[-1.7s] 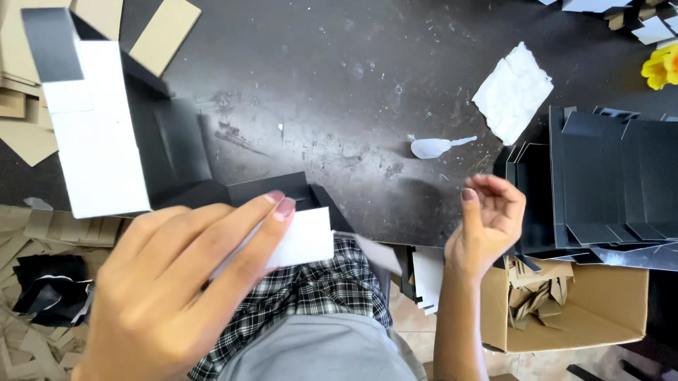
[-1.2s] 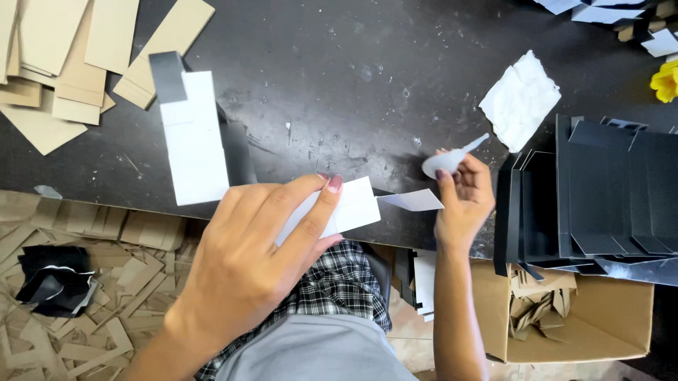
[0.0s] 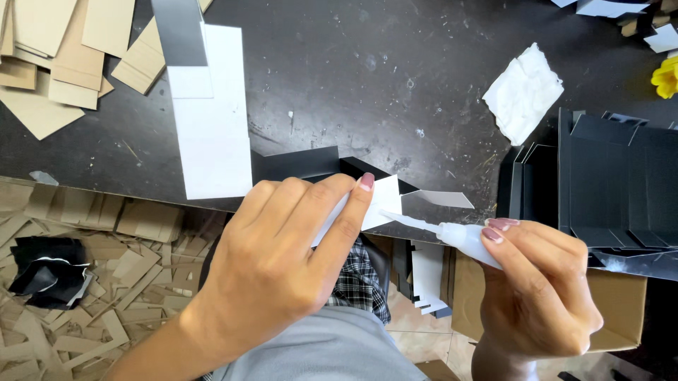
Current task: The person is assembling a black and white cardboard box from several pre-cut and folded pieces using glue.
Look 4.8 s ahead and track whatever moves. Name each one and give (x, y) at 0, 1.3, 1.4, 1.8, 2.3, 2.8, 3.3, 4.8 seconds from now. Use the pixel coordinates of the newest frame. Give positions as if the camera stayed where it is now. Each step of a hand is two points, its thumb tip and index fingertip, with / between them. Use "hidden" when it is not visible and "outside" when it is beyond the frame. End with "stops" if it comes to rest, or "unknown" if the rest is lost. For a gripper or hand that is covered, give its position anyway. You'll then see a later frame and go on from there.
black and white cardboard box: (270, 164) (273, 169) (270, 170) (243, 140) (257, 144) (251, 161) (239, 179) (258, 185)
small white glue bottle: (463, 239) (462, 243) (468, 239) (466, 170) (435, 143) stops
left hand: (345, 193)/(366, 182) (344, 200)/(363, 187) (337, 198)/(360, 180) (339, 187)/(336, 161) (326, 198)/(338, 165) (317, 203)/(324, 176) (312, 213)/(322, 194) (317, 246)/(330, 216)
right hand: (497, 231)/(489, 237) (499, 238)/(488, 240) (482, 248)/(495, 236) (456, 182)/(474, 163) (426, 158)/(446, 133) (401, 206)/(396, 207) (393, 227)/(370, 221) (373, 234)/(362, 237)

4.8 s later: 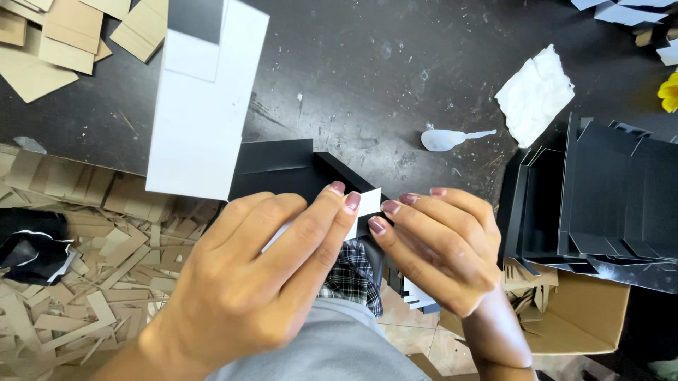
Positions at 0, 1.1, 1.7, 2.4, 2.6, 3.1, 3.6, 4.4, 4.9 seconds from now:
black and white cardboard box: (270, 164) (223, 137) (328, 120) (357, 94) (361, 117) (365, 109) (351, 105) stops
small white glue bottle: (446, 139) (446, 139) (446, 139) (446, 139) (446, 139) (446, 139) (440, 199) (398, 190) (393, 190)
left hand: (332, 233)/(347, 202) (326, 212)/(316, 211) (251, 186)/(211, 146) (311, 240)/(318, 194) (311, 235)/(320, 196) (293, 230)/(300, 186) (284, 231)/(316, 187) (283, 227)/(316, 203) (283, 226)/(318, 193)
right hand: (385, 225)/(375, 227) (353, 245)/(345, 190) (367, 182)/(500, 82) (349, 166)/(327, 144) (351, 168)/(333, 134) (433, 150)/(494, 126) (452, 199)/(453, 187) (450, 183)/(421, 180) (448, 189)/(420, 182)

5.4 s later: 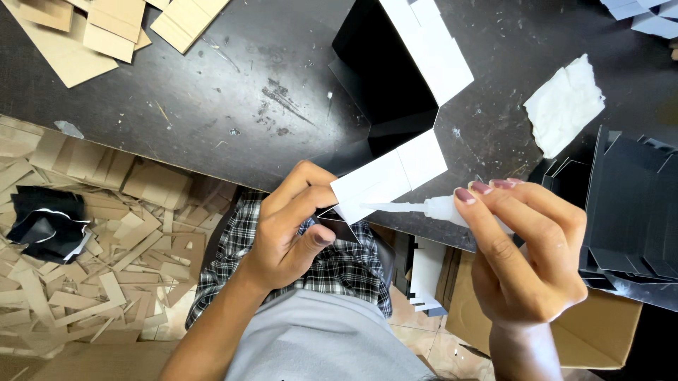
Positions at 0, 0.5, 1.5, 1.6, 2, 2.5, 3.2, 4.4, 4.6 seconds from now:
black and white cardboard box: (395, 119) (396, 118) (416, 120) (417, 118) (417, 114) (393, 108) (386, 123) (395, 130) (391, 135)
small white glue bottle: (445, 208) (441, 208) (489, 159) (478, 149) (464, 145) stops
left hand: (324, 232)/(351, 200) (326, 233)/(352, 201) (319, 233)/(349, 210) (315, 226)/(340, 198) (319, 227)/(345, 199) (323, 237)/(345, 201) (337, 229)/(329, 222) (333, 238)/(330, 238) (339, 234)/(331, 239)
right hand: (487, 203)/(460, 197) (487, 212)/(458, 196) (477, 163)/(494, 146) (465, 156)/(479, 141) (451, 161)/(483, 127) (375, 218)/(375, 162) (362, 221)/(367, 202) (363, 231)/(364, 209) (364, 231)/(365, 210)

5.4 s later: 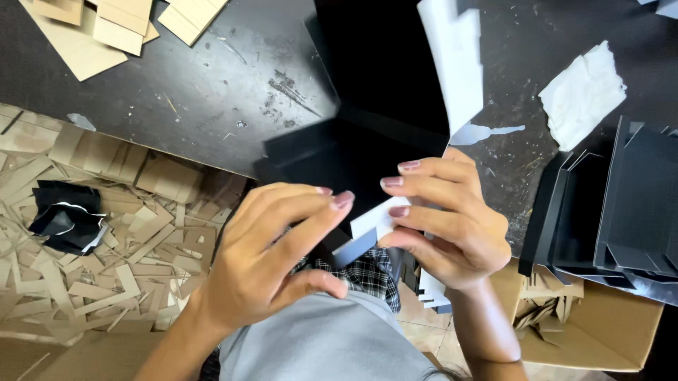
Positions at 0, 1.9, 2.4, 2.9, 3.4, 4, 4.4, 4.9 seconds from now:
black and white cardboard box: (376, 127) (280, 78) stops
brown cardboard strip: hidden hidden (100, 51) (205, 110) (238, 116) (252, 125) (199, 135) (246, 202)
brown cardboard strip: hidden hidden (61, 49) (177, 109) (180, 123) (186, 132) (137, 167) (178, 235)
left hand: (348, 294)/(343, 206) outside (128, 145)/(64, 75) (212, 157)/(178, 96) (226, 154)/(176, 107) (207, 164)/(195, 165) (150, 155)/(162, 172) (233, 225)/(234, 233)
right hand: (381, 240)/(398, 217) (233, 3)/outside (106, 75)/(85, 24) (200, 109)/(192, 81) (214, 124)/(218, 89) (232, 132)/(238, 111) (245, 169)/(216, 163) (259, 232)/(242, 209)

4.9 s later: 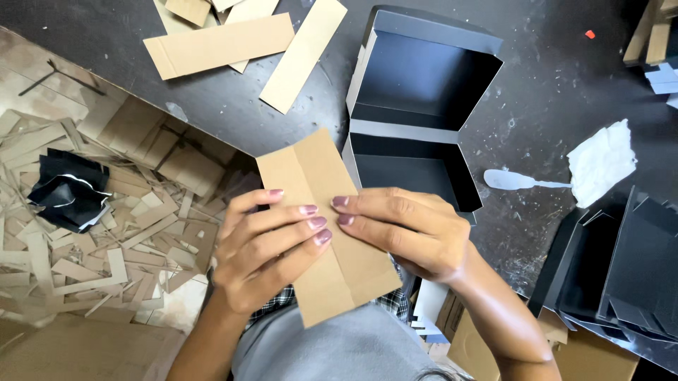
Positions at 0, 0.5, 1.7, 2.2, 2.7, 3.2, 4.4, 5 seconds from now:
black and white cardboard box: (413, 125) (413, 125) (386, 252) (412, 274) (405, 276) (440, 275) (441, 247) (451, 252)
brown cardboard strip: (347, 215) (508, 218) (631, 332) (461, 251) (426, 233) (436, 247) (435, 226) (442, 231)
brown cardboard strip: (305, 237) (253, 68) (233, 18) stops
left hand: (322, 232)/(326, 240) (290, 75)/(300, 73) (281, 271)/(305, 217) (347, 265)/(350, 232) (342, 267)/(352, 232) (350, 269)/(367, 221) (413, 248)/(403, 198) (415, 249)/(408, 205)
right hand: (376, 245)/(344, 220) (517, 244)/(514, 220) (640, 348)/(661, 344) (487, 263)/(461, 241) (427, 254)/(427, 223) (474, 264)/(474, 221) (469, 233)/(463, 244) (484, 253)/(510, 217)

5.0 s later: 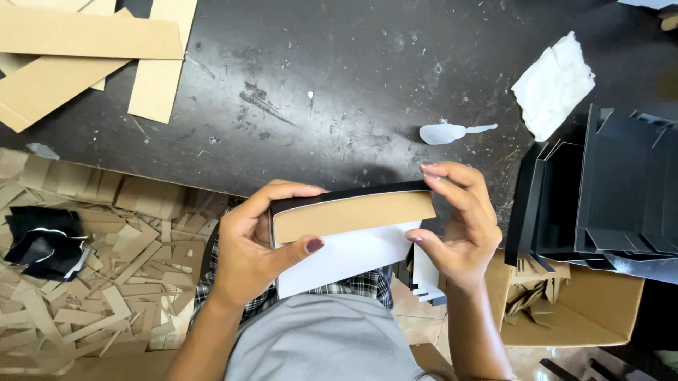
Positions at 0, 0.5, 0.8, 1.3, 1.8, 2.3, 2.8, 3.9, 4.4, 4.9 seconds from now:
black and white cardboard box: (350, 238) (347, 231) (348, 228) (351, 229) (346, 234) (343, 236) (347, 232) stops
small white glue bottle: (445, 133) (445, 133) (452, 140) (422, 216) (383, 210) (380, 213) (407, 209) (469, 194) (475, 191) (445, 198)
left hand: (323, 241)/(314, 193) (323, 228)/(316, 185) (324, 225)/(316, 182) (336, 225)/(328, 182) (339, 233)/(331, 186) (338, 239)/(330, 191) (334, 237)/(324, 191) stops
right hand: (406, 226)/(427, 181) (434, 148)/(475, 119) (443, 148)/(458, 134) (444, 209)/(437, 199) (406, 197)/(390, 195) (408, 204)/(389, 195) (434, 203)/(420, 193) (494, 187)/(482, 181) (493, 181)/(492, 174) (469, 196)/(462, 182)

